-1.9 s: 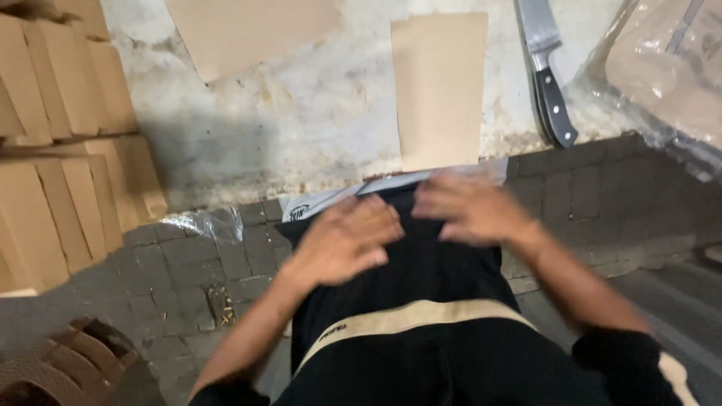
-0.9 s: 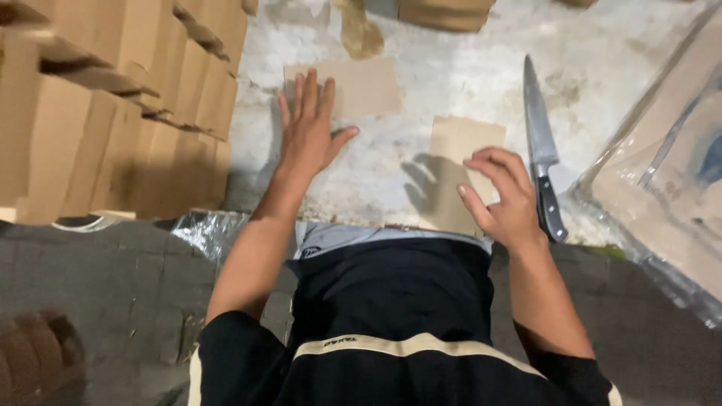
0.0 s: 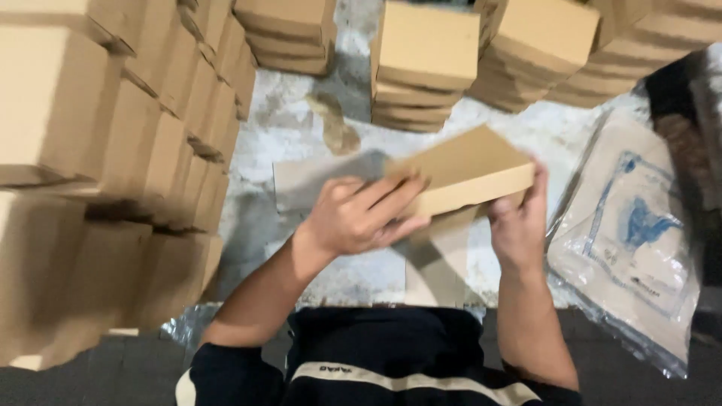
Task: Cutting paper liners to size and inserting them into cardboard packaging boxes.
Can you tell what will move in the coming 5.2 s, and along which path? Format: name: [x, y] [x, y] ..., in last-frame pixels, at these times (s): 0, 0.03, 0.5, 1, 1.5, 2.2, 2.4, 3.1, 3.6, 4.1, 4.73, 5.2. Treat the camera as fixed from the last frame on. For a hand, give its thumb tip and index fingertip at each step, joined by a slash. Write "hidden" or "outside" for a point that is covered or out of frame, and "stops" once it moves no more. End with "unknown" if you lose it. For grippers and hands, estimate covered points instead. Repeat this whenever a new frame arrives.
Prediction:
small brown paper liner: [322, 180] [322, 180] [322, 180] [341, 239] [399, 307] [446, 243] [443, 242] [447, 244] [441, 245] [436, 244] [435, 239] hidden
hinged brown cardboard box: [463, 180] [456, 196] [431, 229] [439, 221] [455, 207] [455, 207] [455, 207] [455, 207] [457, 210] [447, 211] [452, 227] [446, 233]
left hand: [430, 222]/[426, 186] [422, 225]/[416, 193] [358, 168]/[361, 180] [348, 305]/[333, 245] [365, 298]/[375, 293] [424, 240]/[432, 215] [423, 239]/[429, 211] [424, 267]/[425, 264] [426, 296]/[410, 269] [423, 296]/[414, 266] [393, 217]/[396, 191] [419, 288]/[415, 257]
right hand: [501, 198]/[522, 163] [491, 210]/[510, 176] [467, 277]/[487, 255] [465, 272]/[487, 255] [488, 343]/[493, 245] [491, 252]/[503, 242] [487, 255]/[501, 245] [502, 226]/[493, 231] [464, 271]/[472, 259] [457, 285]/[469, 254] [455, 266]/[510, 232] [466, 273]/[501, 236]

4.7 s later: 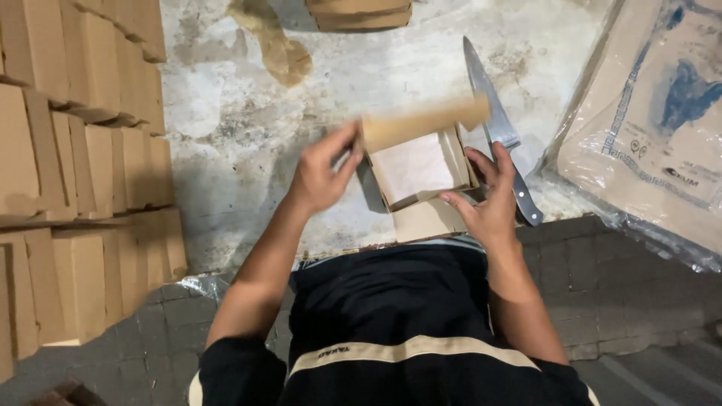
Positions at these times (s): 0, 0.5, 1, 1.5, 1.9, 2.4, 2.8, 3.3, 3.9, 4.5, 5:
small brown paper liner: [429, 222] [429, 222] [429, 222] [429, 222] [429, 222] [429, 222] [429, 222] [429, 222] [429, 222] [429, 222] [432, 147]
hinged brown cardboard box: [420, 156] [411, 166] [379, 176] [240, 77] outside hidden hidden hidden hidden hidden hidden
hinged brown cardboard box: hidden hidden outside outside outside outside outside outside [384, 179] [310, 159] [307, 156]
left hand: [358, 151]/[354, 119] [398, 230]/[389, 195] [365, 212]/[368, 200] [297, 124]/[303, 108] outside [348, 76]/[349, 80] [393, 115]/[385, 70] outside [362, 204]/[350, 178] [210, 67]/[256, 107] [254, 143]/[230, 113]
right hand: [441, 194]/[502, 143] [456, 199]/[491, 151] [443, 178]/[454, 154] [374, 131]/[363, 120] [417, 223]/[412, 214] [492, 211]/[491, 206] [425, 227]/[452, 187] [431, 214]/[443, 179] [426, 200]/[446, 152] [403, 221]/[425, 177] [467, 188]/[461, 175]

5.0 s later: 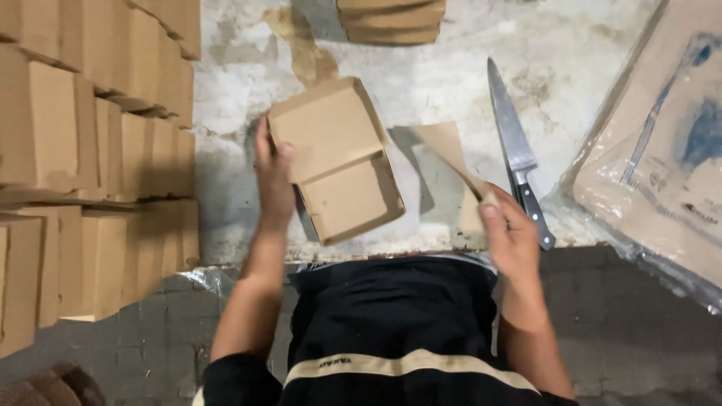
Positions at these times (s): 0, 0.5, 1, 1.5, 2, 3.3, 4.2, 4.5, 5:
small brown paper liner: [453, 164] [497, 183] [392, 198] [375, 201] [369, 203] hidden hidden hidden hidden
hinged brown cardboard box: [336, 161] [341, 164] [341, 164] [335, 168] [346, 172] [370, 199] [347, 174] [273, 72] [243, 18]
left hand: [286, 146]/[264, 116] [349, 182]/[297, 124] [354, 191]/[326, 151] [337, 211]/[313, 182] [348, 258]/[332, 237] [322, 231]/[352, 222] [376, 223]/[391, 195] [287, 121]/[305, 95] [267, 58]/[273, 25]
right hand: [487, 206]/[481, 193] [572, 190]/[531, 178] [437, 198]/[449, 164] [411, 191]/[436, 155] [425, 239]/[411, 209] [417, 219]/[446, 179] [401, 228]/[419, 184] [436, 231]/[445, 196] [477, 234]/[483, 215]

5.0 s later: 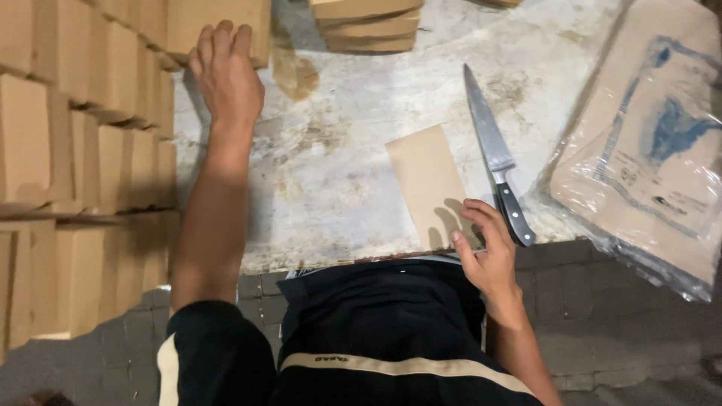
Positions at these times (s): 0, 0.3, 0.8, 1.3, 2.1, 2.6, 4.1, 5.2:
small brown paper liner: [429, 184] [429, 184] [429, 184] [429, 184] [429, 184] [468, 140] [353, 220] [348, 217]
hinged brown cardboard box: hidden [373, 16] [375, 46] [382, 197] [352, 193] [326, 181] stops
left hand: [246, 64]/[251, 31] [368, 51]/outside [351, 80]/[359, 57] [376, 237]/[390, 207] [301, 92]/[325, 117] [282, 145]/[276, 117] [325, 263]/[310, 227] [336, 251]/[307, 218]
right hand: [458, 232]/[462, 213] [457, 231]/[472, 206] [421, 247]/[448, 209] [407, 223]/[433, 182] [418, 241]/[442, 201] [512, 187]/[524, 170] [412, 217]/[420, 186] [404, 252]/[397, 209]

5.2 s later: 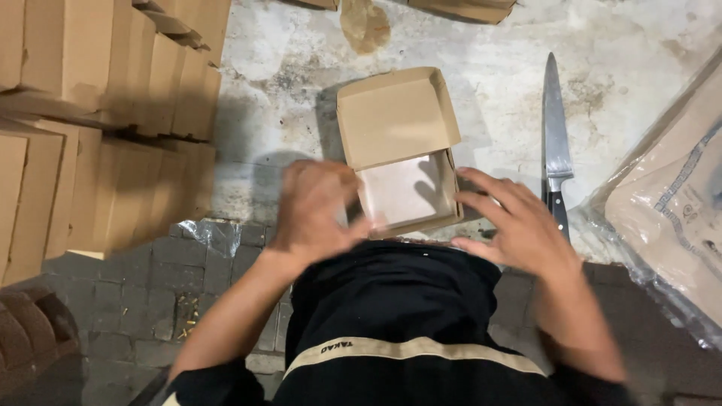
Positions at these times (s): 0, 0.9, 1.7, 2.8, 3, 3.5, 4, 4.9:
hinged brown cardboard box: [399, 149] [415, 196] [376, 125] outside outside stops
short stack of cardboard boxes: [465, 9] [465, 9] [465, 9] [465, 9] [465, 9] [465, 9] [465, 9] outside
left hand: [383, 224]/[359, 183] [390, 253]/[389, 213] [387, 186]/[395, 159] [404, 58]/[437, 3] [415, 156]/[435, 127] [451, 245]/[466, 216] [454, 104]/[465, 74] [469, 10]/outside
right hand: [448, 240]/[453, 194] [449, 230]/[484, 197] [420, 156]/[440, 144] [314, 336]/[283, 324] [430, 296]/[412, 274] [475, 328]/[468, 283] [609, 283]/[607, 280] [632, 286]/[664, 275]

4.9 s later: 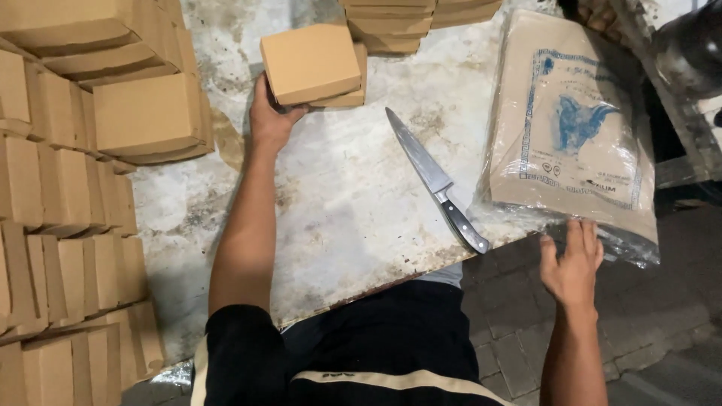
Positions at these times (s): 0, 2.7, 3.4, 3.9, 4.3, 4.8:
short stack of cardboard boxes: [314, 68] [349, 86] stops
large brown paper sheet: hidden [458, 180] [333, 213] [319, 226] [341, 251] [323, 212]
left hand: [307, 104]/[269, 67] [277, 253]/[320, 224] [258, 229]/[203, 209] [297, 293]/[308, 280] [292, 329]/[298, 306] [263, 267]/[257, 273]
right hand: [550, 242]/[570, 219] [598, 65]/[603, 56] [429, 257]/[416, 243] [399, 316]/[392, 287] [420, 220]/[418, 206] [405, 206]/[413, 196]

